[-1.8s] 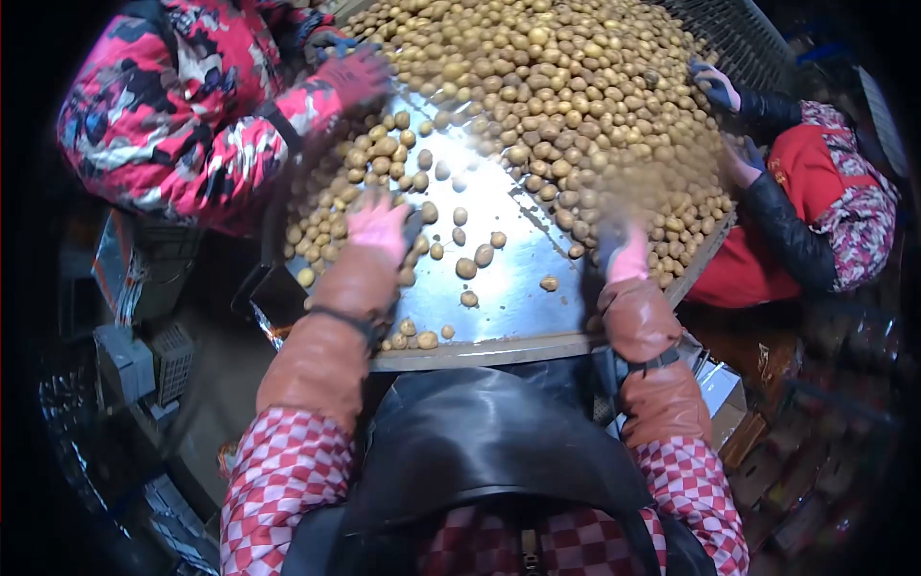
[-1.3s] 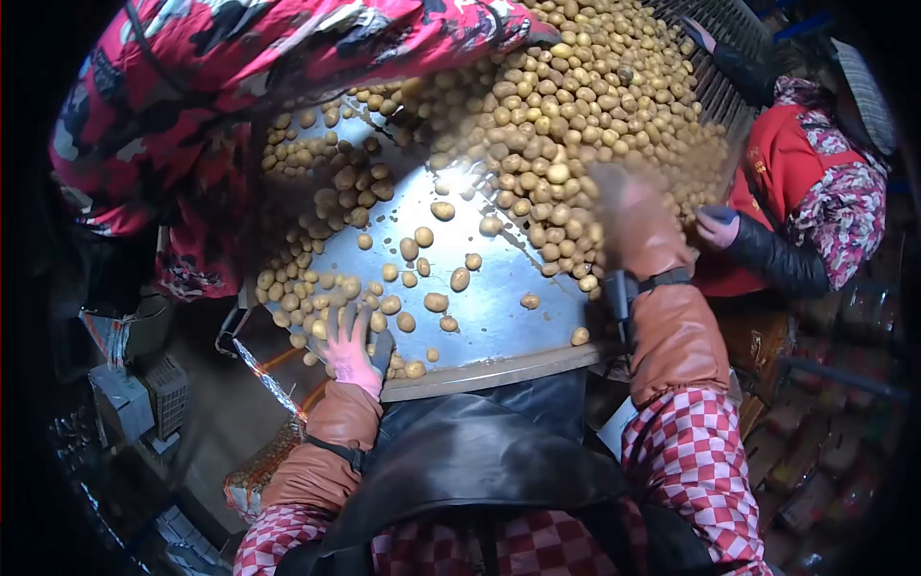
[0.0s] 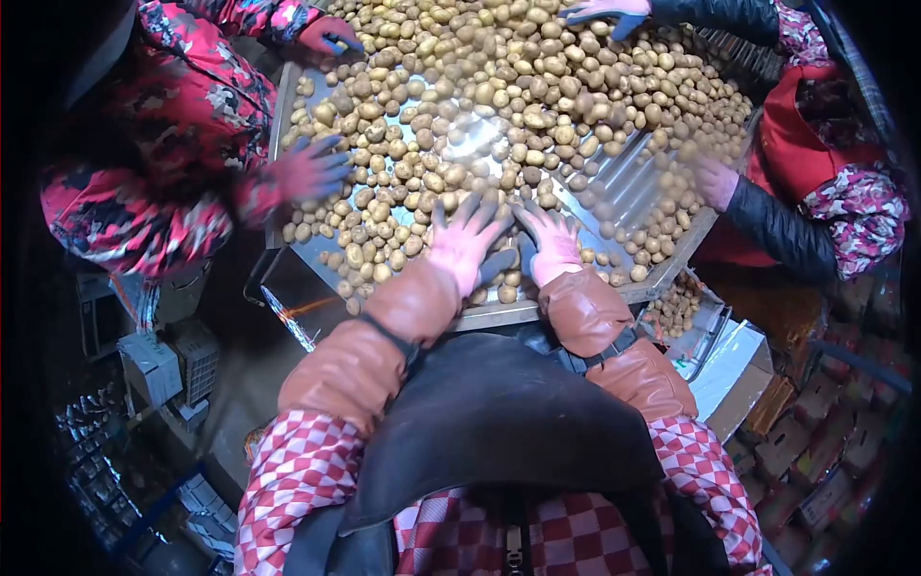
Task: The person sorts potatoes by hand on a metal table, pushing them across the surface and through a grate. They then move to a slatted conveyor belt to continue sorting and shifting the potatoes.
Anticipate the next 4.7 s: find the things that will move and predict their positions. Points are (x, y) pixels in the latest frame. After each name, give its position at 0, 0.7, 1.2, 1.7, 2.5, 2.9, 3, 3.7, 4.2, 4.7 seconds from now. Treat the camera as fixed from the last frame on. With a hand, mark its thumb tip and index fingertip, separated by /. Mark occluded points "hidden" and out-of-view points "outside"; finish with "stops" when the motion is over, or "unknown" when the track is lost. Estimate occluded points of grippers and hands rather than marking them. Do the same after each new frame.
pile of small yellow potatoes: (497, 137) (473, 131) (481, 135) (497, 131) (476, 125) (470, 122) (469, 120) (498, 90) (510, 89) (528, 96)
left hand: (506, 255)/(505, 214) (465, 289)/(458, 253) (372, 259)/(356, 239) (451, 197)/(441, 172) (468, 296)/(467, 264) (402, 248)/(387, 227) (447, 229)/(442, 206) (373, 268)/(358, 250) (446, 301)/(437, 264) (439, 300)/(432, 268)
right hand: (541, 243)/(521, 208) (505, 249)/(526, 194) (525, 179)/(545, 142) (544, 246)/(542, 222) (509, 239)/(501, 204) (568, 285)/(578, 239) (535, 282)/(542, 238) (604, 240)/(626, 214) (579, 204)/(582, 182) (561, 161)/(579, 132)

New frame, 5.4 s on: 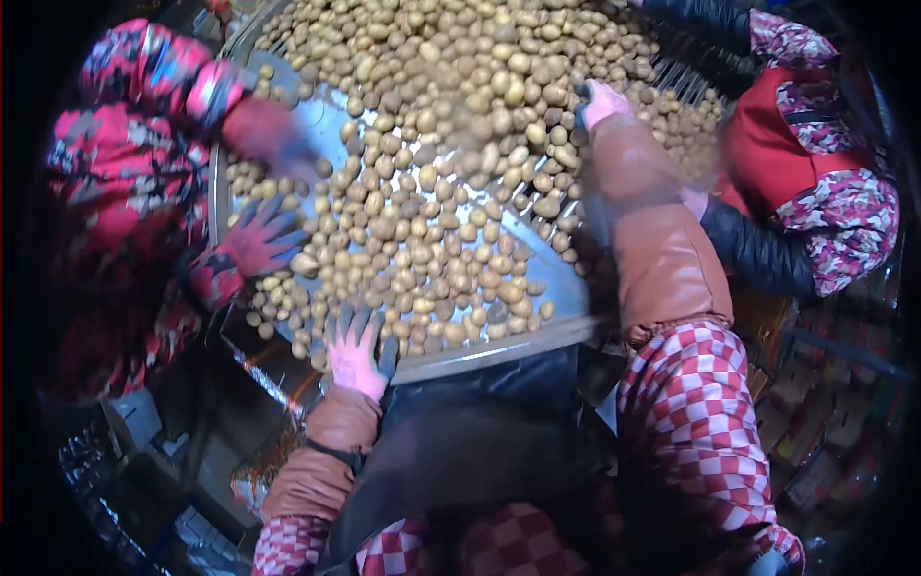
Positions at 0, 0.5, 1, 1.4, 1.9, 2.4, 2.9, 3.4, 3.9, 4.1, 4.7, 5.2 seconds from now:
pile of small yellow potatoes: (453, 166) (475, 207) (470, 196) (434, 197) (427, 179) (415, 176) (458, 160) (455, 150) (440, 140) (430, 139) (426, 126) (478, 126)
left hand: (394, 343)/(384, 316) (419, 338)/(418, 320) (390, 295)/(372, 261) (375, 327)/(348, 298) (372, 305)/(350, 278) (342, 345)/(333, 334) (401, 314)/(385, 289) (432, 286)/(428, 257) (355, 298)/(331, 270) (345, 326)/(313, 302) (353, 268)/(337, 250) (391, 121)/(384, 109)
right hand: (586, 106)/(586, 87) (650, 260)/(644, 245) (641, 289)/(652, 273) (515, 321)/(534, 271) (516, 260)/(518, 230) (439, 270)/(440, 227) (551, 255)/(561, 224) (460, 313)/(467, 269) (577, 157)/(573, 144) (524, 125)/(553, 110) (518, 200)/(521, 179) (506, 298)/(504, 276)

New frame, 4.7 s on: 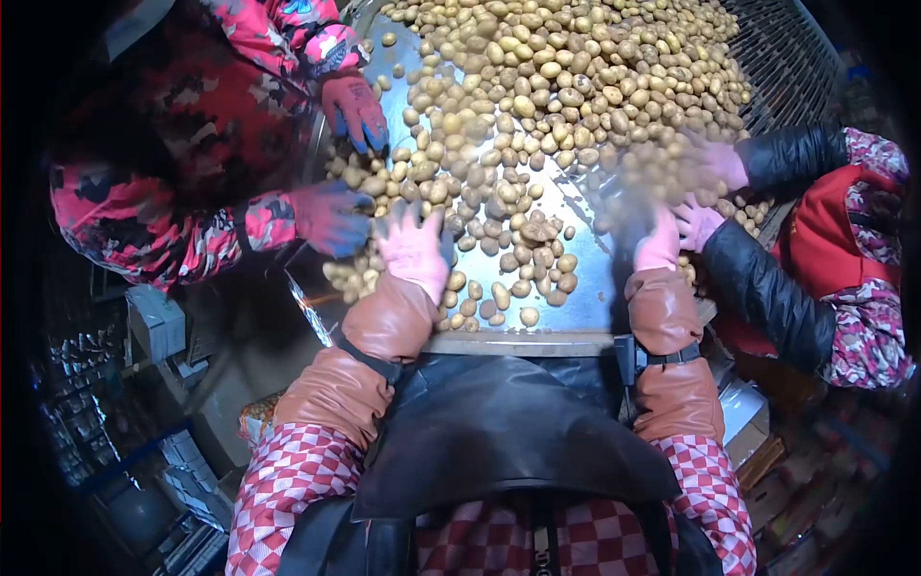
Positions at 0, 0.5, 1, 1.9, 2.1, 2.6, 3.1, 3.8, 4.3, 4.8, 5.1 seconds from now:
pile of small yellow potatoes: (547, 122) (592, 135) (616, 133) (568, 175) (545, 179) (544, 187) (529, 181) (562, 149) (553, 159) (540, 172) (529, 168)
left hand: (452, 230)/(442, 209) (515, 110)/(509, 98) (505, 130)/(498, 120) (539, 299)/(557, 279) (546, 304)/(559, 274) (433, 269)/(417, 239) (446, 298)/(434, 270) (493, 262)/(490, 231) (486, 250)/(477, 221) (413, 286)/(403, 266) (498, 332)/(518, 309)
right hand: (609, 213)/(615, 195) (583, 297)/(586, 275) (641, 229)/(675, 212) (708, 350)/(706, 333) (705, 353)/(701, 332) (622, 336)/(647, 301) (535, 255)/(542, 215) (530, 239)/(557, 201) (621, 283)/(633, 260) (566, 310)/(598, 258) (528, 275)/(525, 233)

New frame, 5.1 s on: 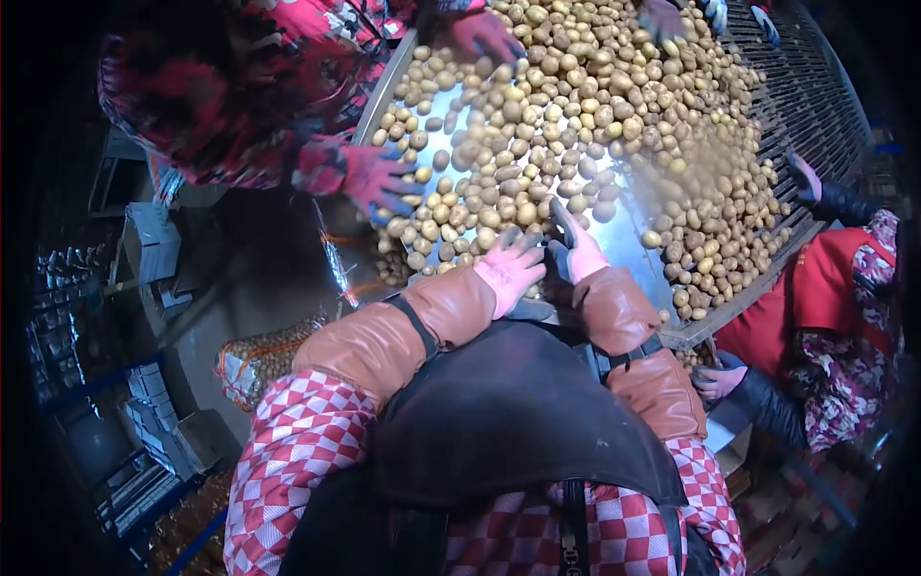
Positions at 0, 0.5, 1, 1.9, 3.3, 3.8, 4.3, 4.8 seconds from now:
pile of small yellow potatoes: (583, 144) (605, 130) (594, 132) (576, 145) (583, 140) (575, 128) (591, 146) (577, 148)
left hand: (523, 291)/(546, 272) (520, 233)/(518, 210) (576, 219)/(568, 182) (504, 244)/(509, 224) (473, 227)/(462, 200) (560, 249)/(569, 221) (475, 216)/(467, 188) (495, 245)/(498, 215)
right hand: (559, 243)/(564, 204) (632, 261)/(662, 239) (594, 262)/(608, 234) (631, 277)/(637, 257) (636, 208)/(643, 187) (557, 257)/(559, 226) (670, 265)/(681, 252) (671, 301)/(678, 285)

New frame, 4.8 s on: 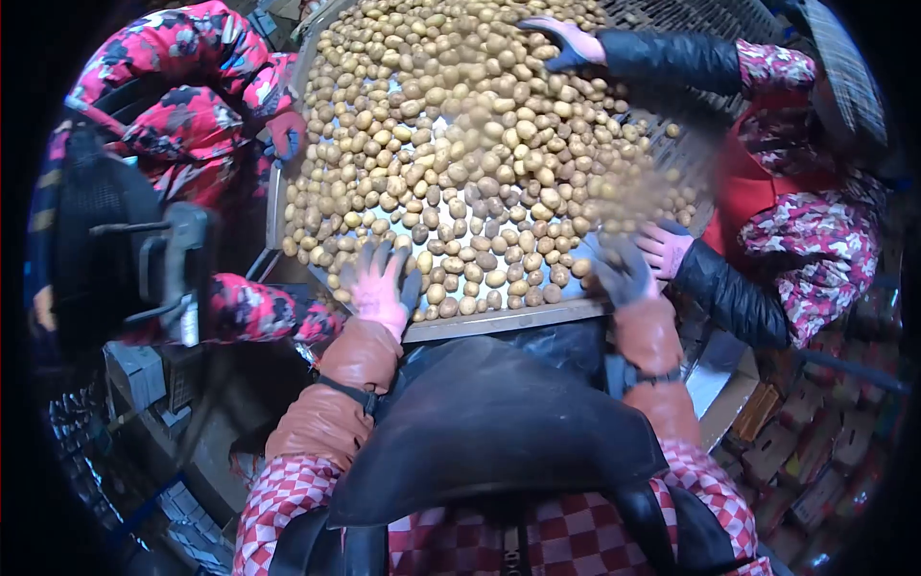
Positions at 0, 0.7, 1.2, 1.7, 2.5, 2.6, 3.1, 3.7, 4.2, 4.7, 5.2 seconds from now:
pile of small yellow potatoes: (460, 158) (465, 134) (453, 164) (440, 162) (467, 160) (462, 162) (462, 170) (475, 179) (475, 173) (465, 177) (499, 178)
left hand: (420, 276)/(412, 249) (433, 259)/(421, 230) (471, 300)/(466, 272) (412, 276)/(392, 251) (423, 231)/(408, 210) (408, 241)/(391, 223) (439, 278)/(430, 247) (353, 183)/(368, 179) (399, 266)/(397, 245) (413, 264)/(408, 261) (494, 246)/(484, 232)
right hand: (607, 262)/(610, 244) (645, 280)/(641, 271) (530, 264)/(554, 230) (554, 184)/(561, 161) (543, 225)/(541, 206) (530, 203)/(526, 182) (466, 191)/(467, 184) (561, 253)/(557, 256) (618, 320)/(620, 301) (530, 271)/(528, 252) (571, 307)/(561, 284)

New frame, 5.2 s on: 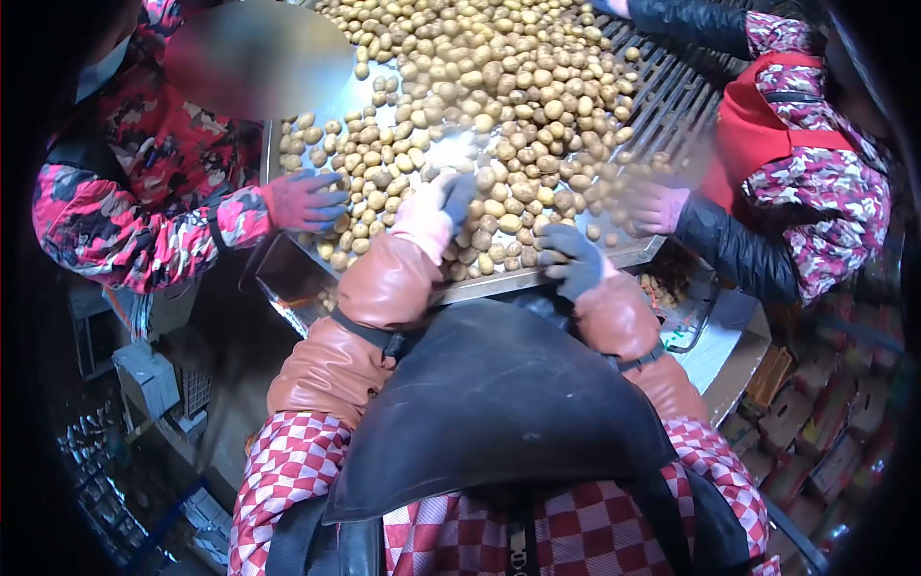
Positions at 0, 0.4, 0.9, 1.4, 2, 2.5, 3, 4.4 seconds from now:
pile of small yellow potatoes: (475, 130) (461, 133) (462, 129) (464, 130) (471, 117) (440, 132) (435, 124) (437, 112)
left hand: (473, 195)/(465, 186) (484, 261)/(498, 229) (406, 247)/(396, 228) (385, 241)/(364, 215) (452, 188)/(441, 164) (401, 245)/(378, 216) (403, 238)/(388, 208) (448, 172)/(444, 152)
right hand: (565, 261)/(551, 236) (662, 257)/(641, 243) (537, 233)/(564, 186) (532, 153)/(559, 121) (521, 217)/(513, 197) (506, 148)/(503, 140) (655, 249)/(643, 240) (449, 228)/(438, 208)

